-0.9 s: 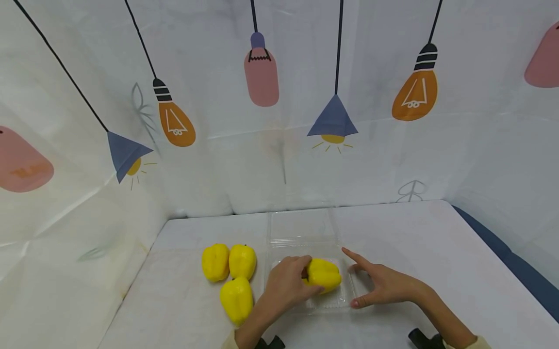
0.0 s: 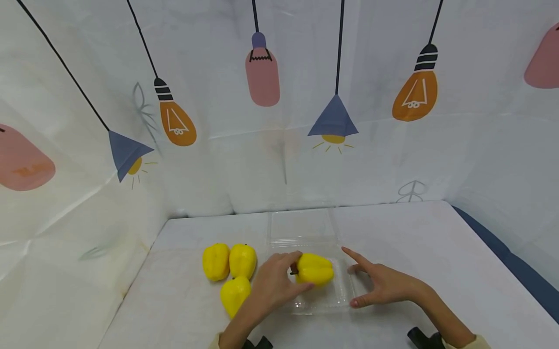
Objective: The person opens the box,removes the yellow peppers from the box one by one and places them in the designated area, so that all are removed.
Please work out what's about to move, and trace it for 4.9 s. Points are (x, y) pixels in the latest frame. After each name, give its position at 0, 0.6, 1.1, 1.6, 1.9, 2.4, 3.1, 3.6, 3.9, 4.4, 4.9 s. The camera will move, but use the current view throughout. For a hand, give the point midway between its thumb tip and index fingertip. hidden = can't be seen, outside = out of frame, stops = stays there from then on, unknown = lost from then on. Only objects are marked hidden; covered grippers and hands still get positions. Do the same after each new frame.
yellow bell pepper: (314, 270) (309, 268) (299, 266) (288, 265) (281, 264) (266, 265) (251, 267) (238, 271) (230, 273) (219, 278) (208, 284)
left hand: (311, 277) (304, 274) (294, 272) (282, 271) (274, 270) (259, 271) (242, 273) (229, 278) (219, 279) (207, 281) (194, 285)

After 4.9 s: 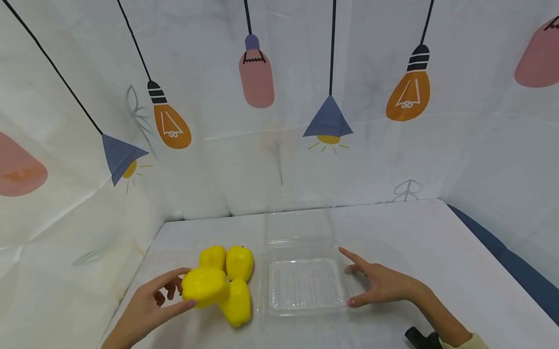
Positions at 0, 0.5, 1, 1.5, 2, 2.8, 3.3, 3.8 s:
yellow bell pepper: (204, 287) (192, 295) (192, 303) (197, 304) (199, 306) (201, 309) stops
left hand: (190, 288) (177, 295) (176, 302) (182, 304) (184, 305) (189, 302) (194, 300) (196, 297)

